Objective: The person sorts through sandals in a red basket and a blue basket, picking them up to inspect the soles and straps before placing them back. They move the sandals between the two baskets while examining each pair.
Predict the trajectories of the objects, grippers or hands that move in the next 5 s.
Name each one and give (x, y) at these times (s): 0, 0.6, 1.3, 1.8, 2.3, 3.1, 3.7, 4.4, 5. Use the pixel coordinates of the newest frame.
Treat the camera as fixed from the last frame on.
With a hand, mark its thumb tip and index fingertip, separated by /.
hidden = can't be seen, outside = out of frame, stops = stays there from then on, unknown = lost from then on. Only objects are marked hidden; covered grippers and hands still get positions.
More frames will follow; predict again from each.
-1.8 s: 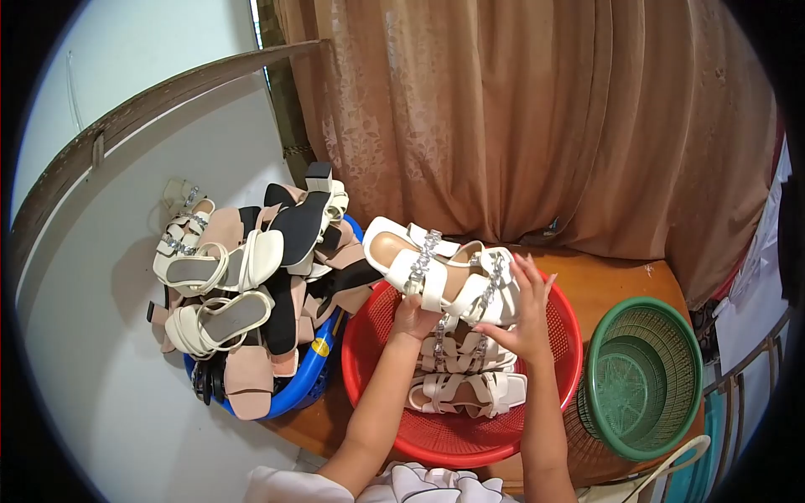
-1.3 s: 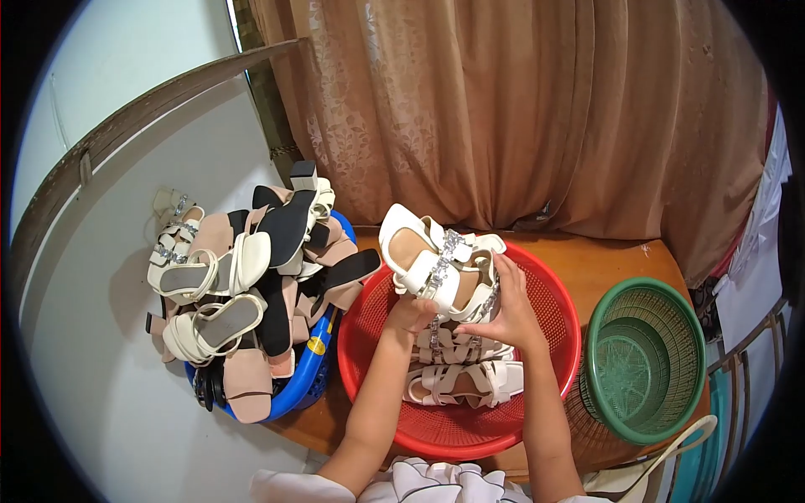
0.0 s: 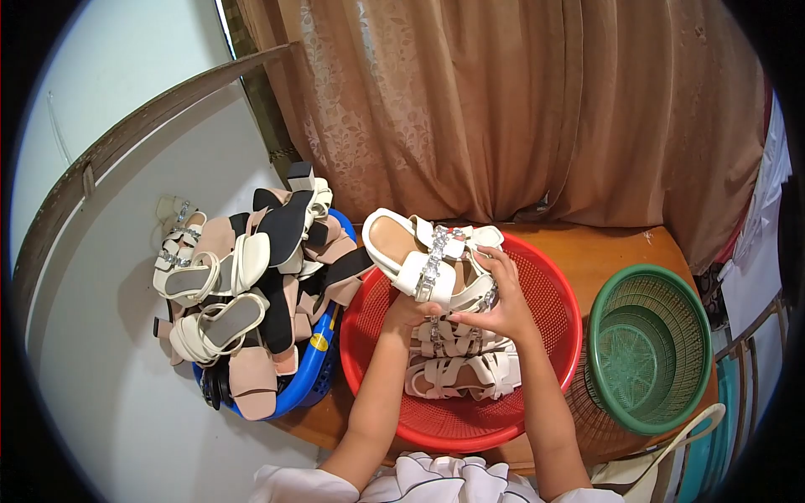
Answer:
nested pair of white rhinestone sandals: (430, 263) (425, 259) (442, 263) (470, 346) (470, 374) (452, 385) stops
left hand: (434, 310)/(440, 270) (437, 300)/(439, 262) (419, 291)/(434, 259) (431, 343)/(442, 326) (423, 359)/(426, 351) (457, 306)/(442, 307) (394, 303)/(372, 280) (162, 322)/(146, 311) (160, 279)/(165, 294)
right hand: (453, 319)/(476, 258) (455, 323)/(478, 252) (528, 250)/(508, 255) (528, 297)/(522, 303) (514, 346)/(512, 345) (516, 285)/(519, 275) (431, 311)/(429, 300) (272, 352)/(257, 343) (237, 353)/(223, 343)

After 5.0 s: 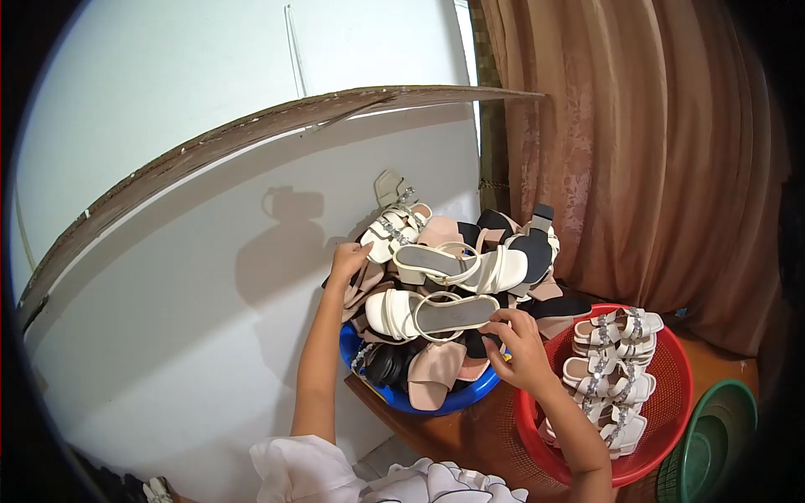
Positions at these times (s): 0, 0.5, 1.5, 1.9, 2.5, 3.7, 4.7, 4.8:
white rhinestone slide sandal: (390, 234) (376, 199) (622, 321) (665, 327) (641, 337) (614, 381) (625, 369) (622, 369)
white rhinestone slide sandal: (409, 219) (399, 188) (652, 328) (675, 341) (688, 351) (664, 380) (652, 377) (651, 377)
left hand: (371, 243)/(366, 258) (347, 203)/(342, 206) (598, 294)/(602, 309) (673, 337)/(661, 300) (618, 312)/(625, 305) (616, 324)/(638, 333) (625, 314)/(647, 322) (627, 317)/(646, 324)
right hand: (489, 344)/(487, 330) (517, 339)/(516, 323) (712, 349)/(694, 310) (718, 357)/(701, 327) (725, 356)/(713, 334) (706, 333)/(675, 326) (690, 336)/(664, 329) (690, 337)/(664, 328)

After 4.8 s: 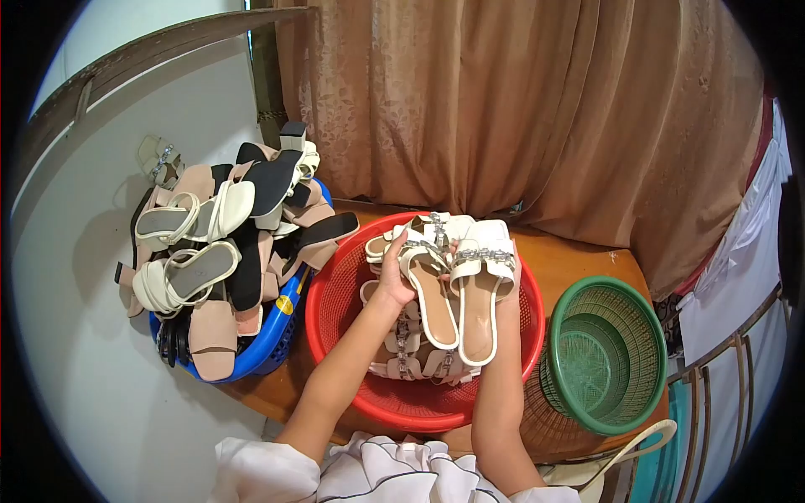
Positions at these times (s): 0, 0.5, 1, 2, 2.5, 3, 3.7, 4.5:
white rhinestone slide sandal: (428, 287) (427, 286) (422, 284) (423, 248) (396, 243) (375, 237) (391, 237) (400, 245)
white rhinestone slide sandal: (481, 287) (500, 289) (503, 273) (497, 261) (473, 233) (430, 234) (430, 246) (431, 240)
left hand: (404, 229)/(440, 232) (410, 231)/(429, 232) (390, 224)/(439, 226) (433, 254)/(423, 230) (419, 255)/(404, 222) (386, 236)/(372, 206) (417, 250)/(401, 209) (431, 260)/(419, 224)
right hand: (513, 239)/(472, 233) (543, 244)/(509, 223) (533, 256)/(516, 248) (552, 268)/(537, 251) (543, 240)/(529, 215) (475, 245)/(475, 218) (430, 296)/(451, 227) (433, 273)/(449, 234)

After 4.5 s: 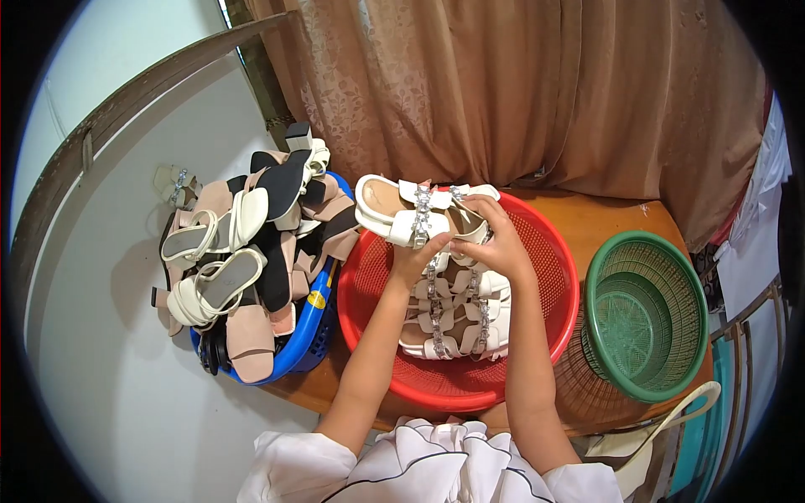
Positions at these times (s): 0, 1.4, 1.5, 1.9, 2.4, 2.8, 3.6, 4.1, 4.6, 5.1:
white rhinestone slide sandal: (415, 224) (463, 247) (460, 255) (445, 257) (421, 273) stops
white rhinestone slide sandal: (443, 214) (496, 238) (496, 249) (481, 255) (477, 263) stops
left hand: (448, 234)/(432, 200) (436, 246)/(447, 214) (434, 251)/(440, 226) (425, 244)/(405, 242) (439, 239)/(420, 221) (435, 218)/(422, 196) (144, 278)/(133, 269) (160, 209)/(151, 208) (176, 191)/(164, 199) (172, 173)/(162, 180)
right hand: (451, 248)/(463, 205) (540, 213)/(528, 231) (535, 224)/(534, 245) (513, 234)/(507, 241) (508, 218)/(511, 211) (473, 209)/(476, 193) (223, 269)/(208, 254) (221, 267)/(206, 248) (230, 262)/(217, 244) (234, 254)/(221, 235)

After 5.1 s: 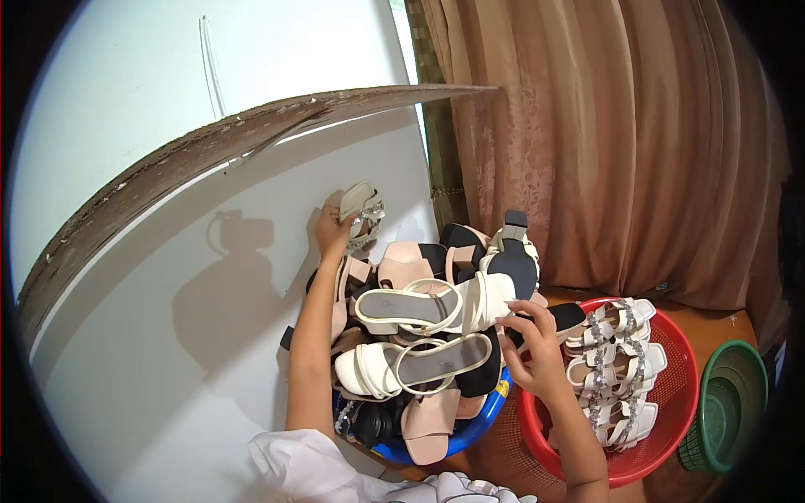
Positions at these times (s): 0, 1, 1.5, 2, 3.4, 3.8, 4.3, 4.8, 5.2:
cream rhinestone slide sandal: (361, 214) (619, 246) (652, 245) (633, 353) (641, 368) (628, 357) (636, 362) stops
cream rhinestone slide sandal: (365, 236) (670, 312) (728, 329) (675, 373) (684, 326) (683, 339) (684, 346) stops
left hand: (356, 213)/(339, 216) (607, 235)/(603, 240) (631, 204)/(633, 208) (620, 325)/(625, 324) (638, 330)/(651, 332) (615, 323)/(633, 318) (616, 318)/(639, 314) (629, 313)/(651, 310) (621, 313)/(644, 309)
right hand: (504, 343)/(503, 322) (633, 360)/(697, 308) (752, 356)/(759, 316) (689, 350)/(684, 343) (710, 326)/(691, 304) (720, 324)/(695, 300) (713, 322)/(689, 303) (710, 320)/(682, 306) (709, 320)/(680, 306)

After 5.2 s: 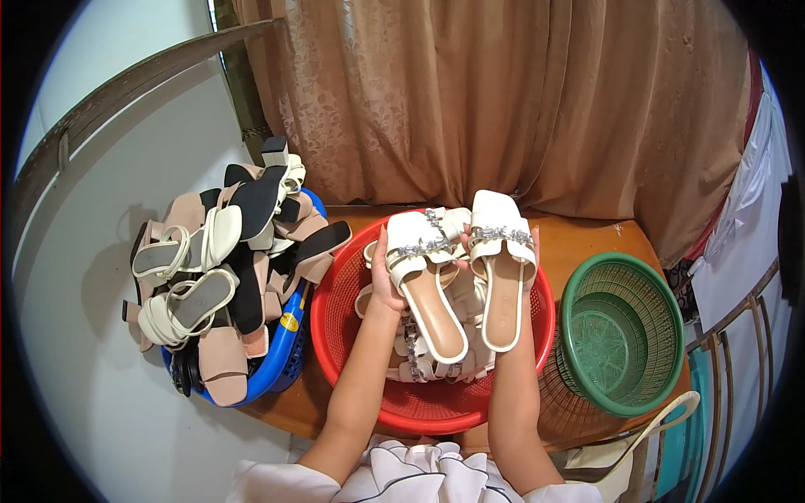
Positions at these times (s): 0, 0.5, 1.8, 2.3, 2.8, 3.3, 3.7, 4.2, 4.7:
cream rhinestone slide sandal: (423, 283) (428, 263) (434, 256) (420, 275) (412, 261) (420, 266) (414, 256) (397, 245) (387, 242)
cream rhinestone slide sandal: (502, 268) (487, 265) hidden (508, 265) (497, 265) (492, 257) (493, 237) (462, 227) (451, 237)
left hand: (383, 226)/(426, 218) (397, 231)/(431, 223) (419, 262)/(437, 236) (382, 254)/(415, 232) (370, 230)/(420, 220) (376, 240)/(404, 221) (389, 257)/(398, 225) (371, 256)/(388, 218) (374, 272)/(388, 227)

